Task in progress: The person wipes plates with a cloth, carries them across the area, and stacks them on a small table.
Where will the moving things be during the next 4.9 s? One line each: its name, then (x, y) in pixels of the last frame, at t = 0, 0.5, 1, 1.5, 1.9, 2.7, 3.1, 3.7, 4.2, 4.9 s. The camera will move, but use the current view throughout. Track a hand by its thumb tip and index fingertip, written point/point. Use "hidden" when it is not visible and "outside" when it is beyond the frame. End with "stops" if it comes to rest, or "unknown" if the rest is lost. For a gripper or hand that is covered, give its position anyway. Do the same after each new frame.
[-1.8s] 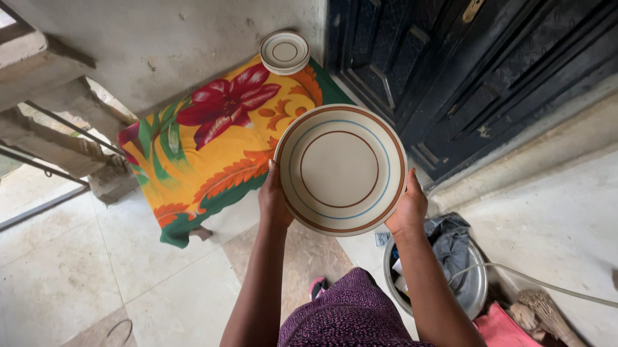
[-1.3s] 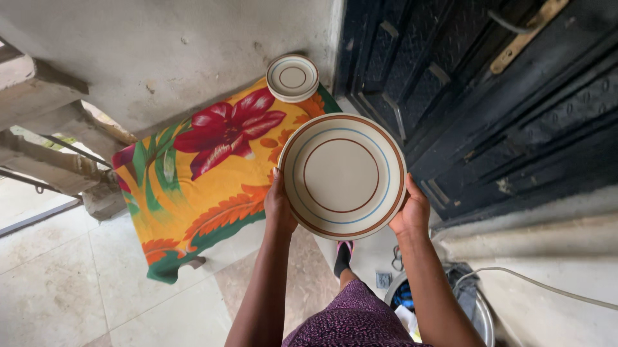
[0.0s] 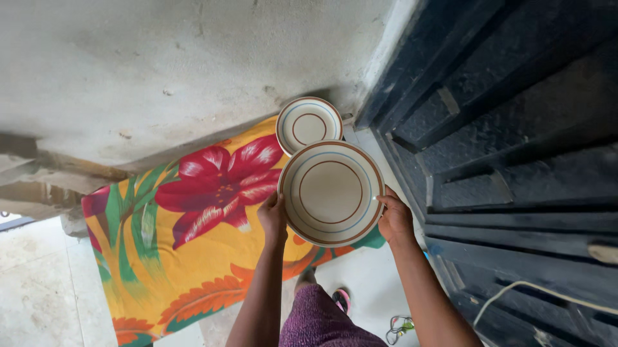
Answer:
cream plate with brown and blue rings: (331, 193) (313, 145) (310, 137) (309, 128) stops
left hand: (280, 194)/(282, 189) (274, 152)/(276, 151) (276, 145)/(276, 141) (274, 142)/(275, 141) (275, 143)/(275, 138) (297, 135)/(290, 130) (340, 134)/(352, 132) (411, 194)/(440, 200) (472, 300)/(505, 317) outside
right hand: (381, 196)/(377, 181) (348, 148)/(350, 140) (339, 140)/(347, 134) (335, 132)/(337, 125) (335, 131)/(335, 124) (339, 132)/(351, 124) (376, 144)/(375, 137) (487, 246)/(469, 217) outside outside

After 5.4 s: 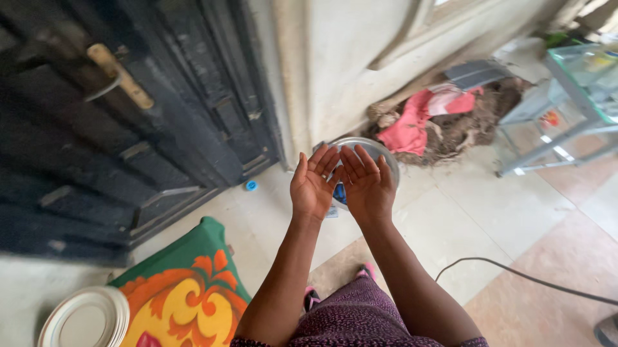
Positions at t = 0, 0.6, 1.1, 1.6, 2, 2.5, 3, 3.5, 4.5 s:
left hand: (300, 154)/(327, 146) (479, 132)/(504, 134) outside outside outside outside outside outside outside
right hand: (384, 157)/(357, 146) (578, 161)/(547, 143) outside outside outside outside outside outside outside

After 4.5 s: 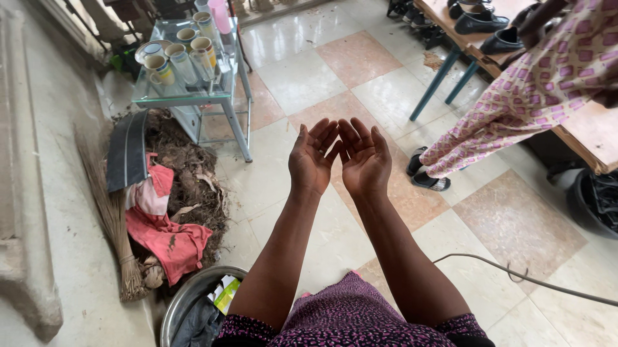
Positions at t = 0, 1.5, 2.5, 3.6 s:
left hand: (300, 130)/(325, 121) (276, 21)/(291, 16) outside outside
right hand: (376, 131)/(354, 121) (328, 5)/(312, 6) outside outside

